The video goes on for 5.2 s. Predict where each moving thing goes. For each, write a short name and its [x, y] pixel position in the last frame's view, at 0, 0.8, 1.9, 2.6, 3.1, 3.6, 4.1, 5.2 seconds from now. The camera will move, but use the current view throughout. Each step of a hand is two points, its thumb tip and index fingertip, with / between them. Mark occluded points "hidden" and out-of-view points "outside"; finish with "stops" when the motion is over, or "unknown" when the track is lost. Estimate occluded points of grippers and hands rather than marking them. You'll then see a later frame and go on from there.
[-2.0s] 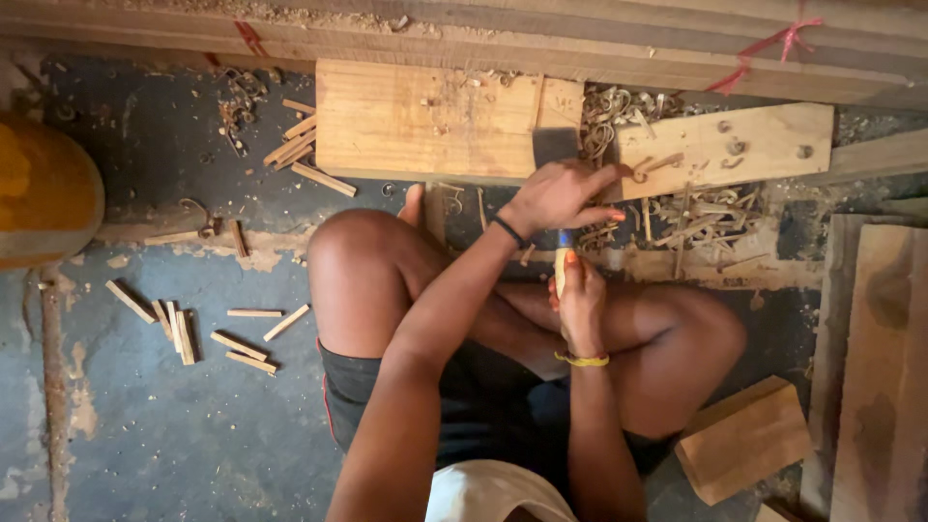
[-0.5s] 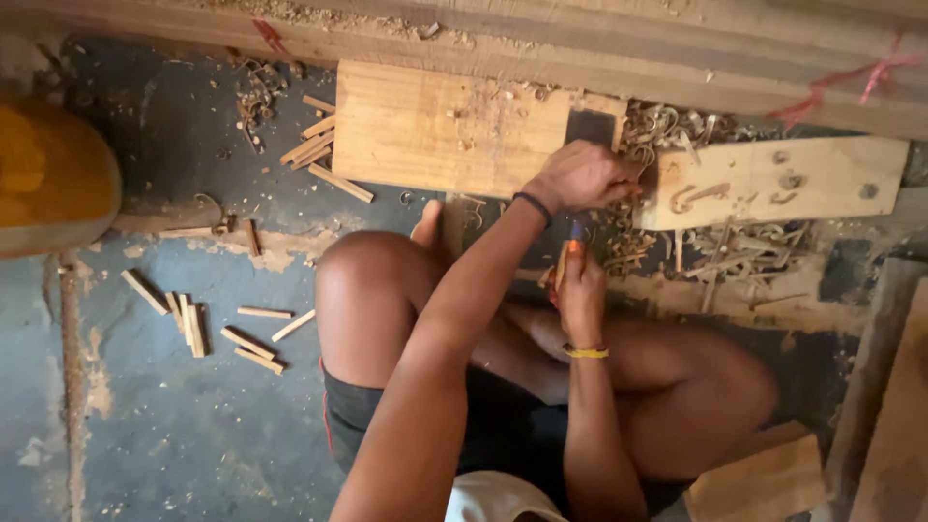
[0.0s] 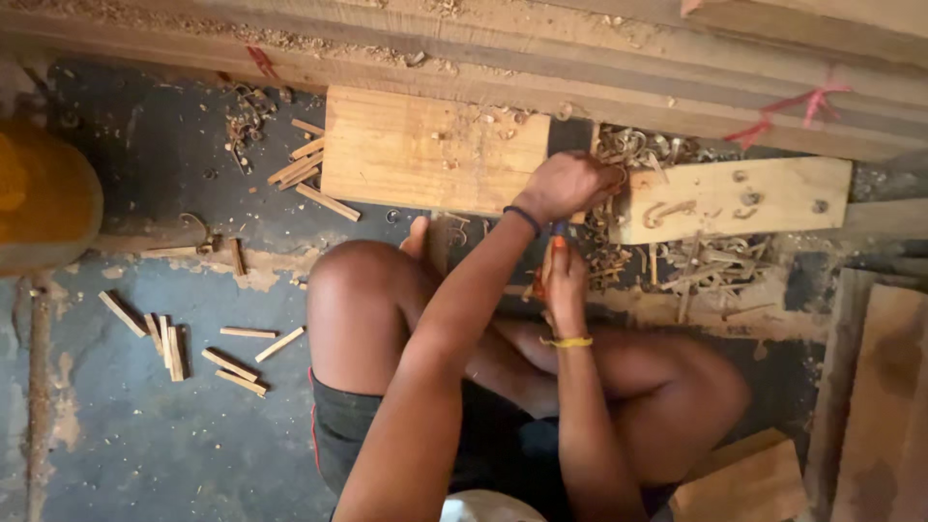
wide chisel with yellow and blue handle: [561, 210] [576, 261] [576, 264] [568, 266] [561, 264] [556, 260] [555, 249] [574, 206]
left hand: [617, 191]/[611, 183] [547, 206]/[549, 172] [587, 205]/[571, 155] [619, 266]/[604, 254] [617, 257]/[596, 252] [608, 243]/[590, 239] [606, 240]/[592, 234] [621, 228]/[601, 219]
right hand: [562, 241]/[548, 259] [577, 293]/[564, 305] [582, 302]/[569, 308] [576, 305]/[564, 320] [567, 302]/[552, 317] [555, 294]/[547, 311] [550, 284]/[540, 300] [583, 239]/[565, 254]

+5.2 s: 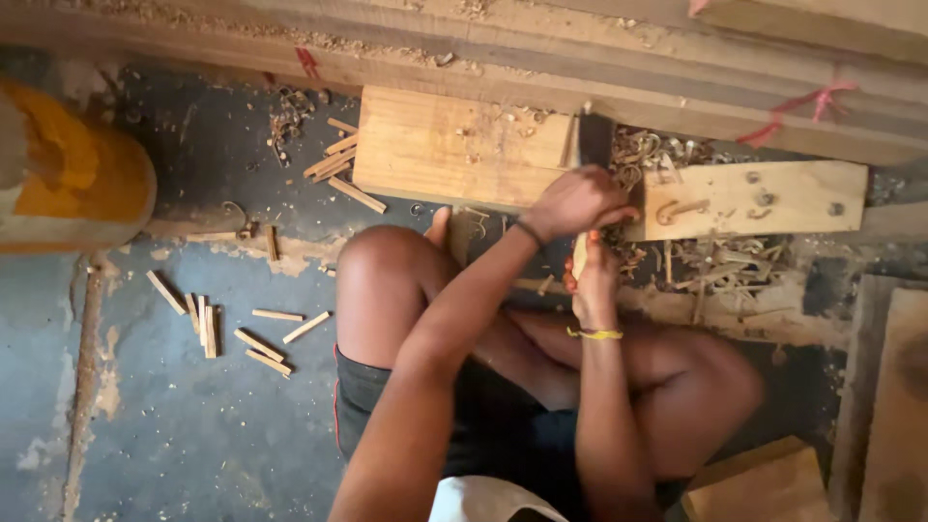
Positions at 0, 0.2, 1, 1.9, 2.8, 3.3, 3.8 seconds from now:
wide chisel with yellow and blue handle: [589, 200] [616, 215] [598, 238] [588, 230] [579, 253] [571, 231] [574, 227]
thin shaved wooden stick: [568, 142] [568, 142] [585, 131] [802, 274] hidden hidden hidden
short flat wooden stick: [167, 291] [167, 291] [167, 291] [167, 291] [167, 291] [167, 291] [212, 293]
left hand: [632, 217]/[614, 209] [624, 227]/[622, 207] [570, 148]/[564, 141] [800, 279]/[796, 255] [393, 342]/[390, 333] [186, 405]/[147, 408] [181, 317]/[160, 317]
right hand: [597, 231]/[579, 246] [615, 254]/[597, 267] [589, 271]/[577, 285] [575, 269]/[571, 265] [554, 291]/[559, 294] [550, 273]/[555, 273] [550, 266]/[558, 269]

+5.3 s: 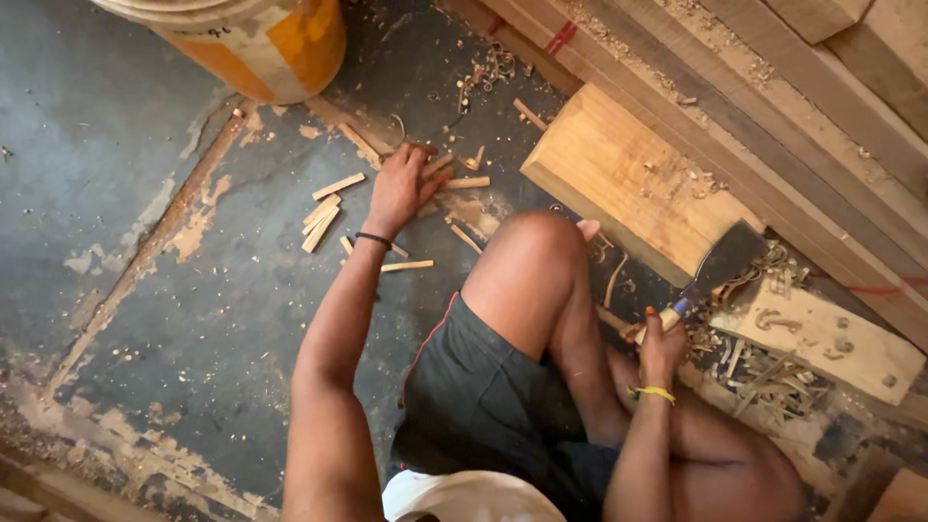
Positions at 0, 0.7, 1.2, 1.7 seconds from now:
short pale wooden stick: hidden hidden [435, 156] [573, 159]
left hand: [442, 181]/[431, 152] [427, 175]/[424, 169] [434, 181]/[427, 174] [564, 174]/[552, 167]

